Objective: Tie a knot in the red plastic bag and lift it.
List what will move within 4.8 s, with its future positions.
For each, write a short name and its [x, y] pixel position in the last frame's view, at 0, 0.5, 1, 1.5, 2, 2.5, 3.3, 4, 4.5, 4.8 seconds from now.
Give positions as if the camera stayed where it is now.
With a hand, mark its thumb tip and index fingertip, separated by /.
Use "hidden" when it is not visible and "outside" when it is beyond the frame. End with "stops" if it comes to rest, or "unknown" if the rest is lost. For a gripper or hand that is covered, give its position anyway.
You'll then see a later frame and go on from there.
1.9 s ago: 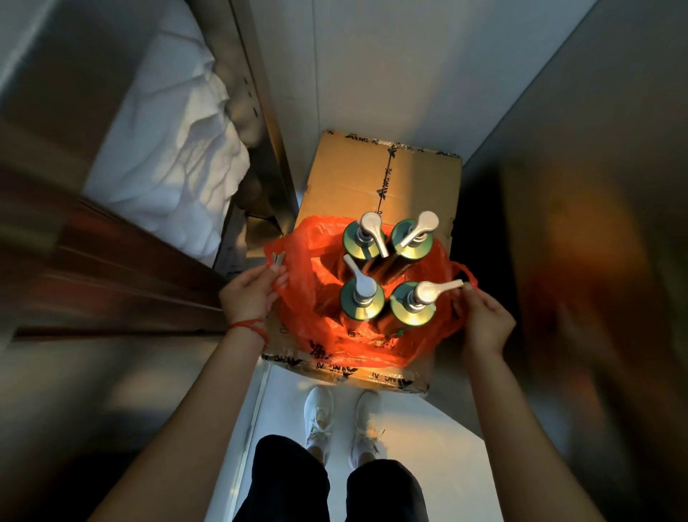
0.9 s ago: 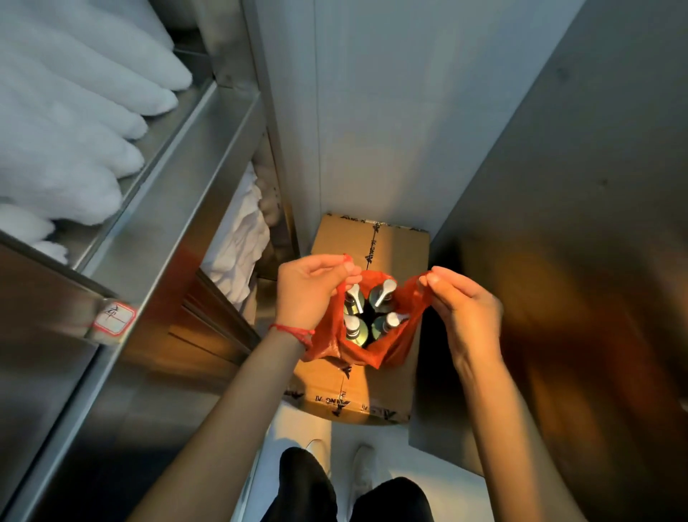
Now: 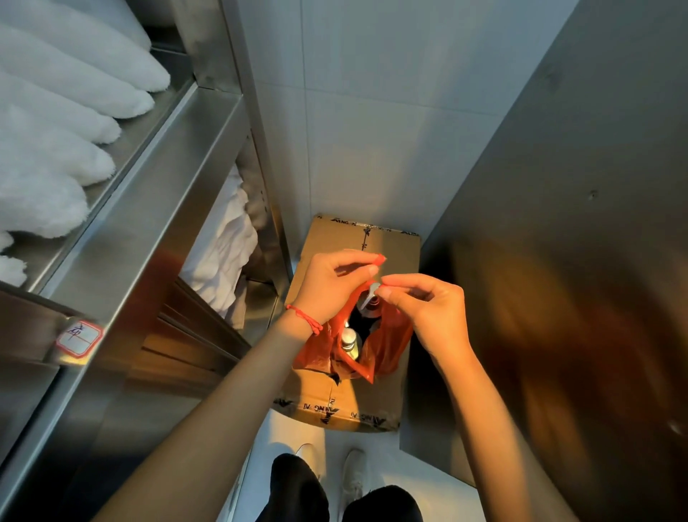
red plastic bag with pump bottles: [357, 334] [358, 331] [359, 330] [357, 333] [350, 327] [343, 330] [350, 331] [354, 327] [345, 328] [342, 328]
left hand: [371, 268]/[376, 251] [378, 302]/[387, 284] [374, 283]/[380, 288] [368, 273]/[373, 288] [351, 268]/[360, 275] [348, 269]/[358, 274] [352, 277]/[359, 277] [337, 278]/[340, 280] [294, 290]/[297, 293] [318, 278]/[317, 274]
right hand: [377, 290]/[381, 278] [374, 279]/[375, 267] [384, 286]/[381, 270] [367, 289]/[368, 269] [374, 282]/[376, 279] [346, 299]/[362, 279] [351, 297]/[355, 313] [385, 285]/[385, 287] [410, 301]/[414, 303] [391, 281]/[393, 282]

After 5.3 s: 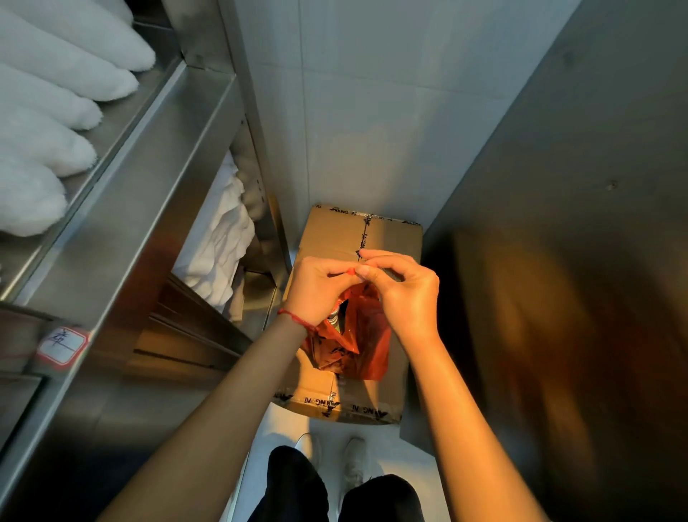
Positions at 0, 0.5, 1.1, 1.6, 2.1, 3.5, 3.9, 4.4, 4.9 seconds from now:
red plastic bag with pump bottles: [349, 328] [350, 349] [364, 441] outside outside hidden hidden hidden hidden
left hand: [363, 273]/[366, 260] [389, 274]/[393, 266] [362, 328]/[367, 315] outside outside unknown
right hand: [361, 268]/[360, 263] [351, 311]/[352, 295] [355, 366]/[353, 390] outside outside unknown

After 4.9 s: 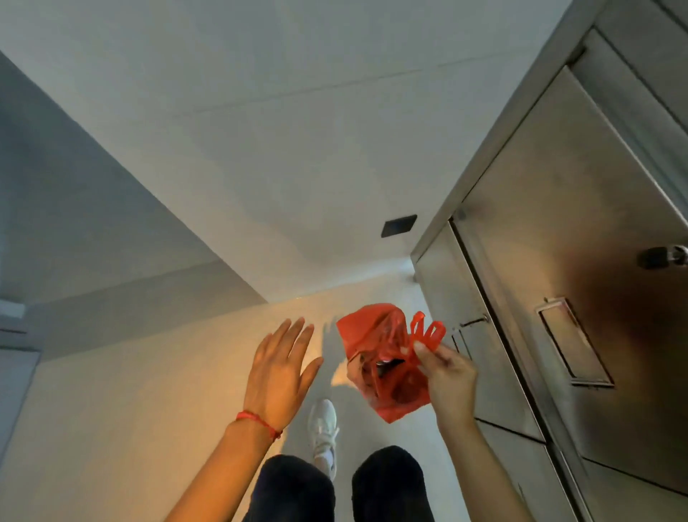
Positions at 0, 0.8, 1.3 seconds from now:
red plastic bag with pump bottles: [385, 361] [373, 305] [367, 297]
left hand: [322, 346]/[307, 339] [339, 321]/[332, 306] [341, 308]/[334, 299]
right hand: [410, 343]/[407, 342] [385, 299]/[384, 296] [377, 290]/[374, 288]

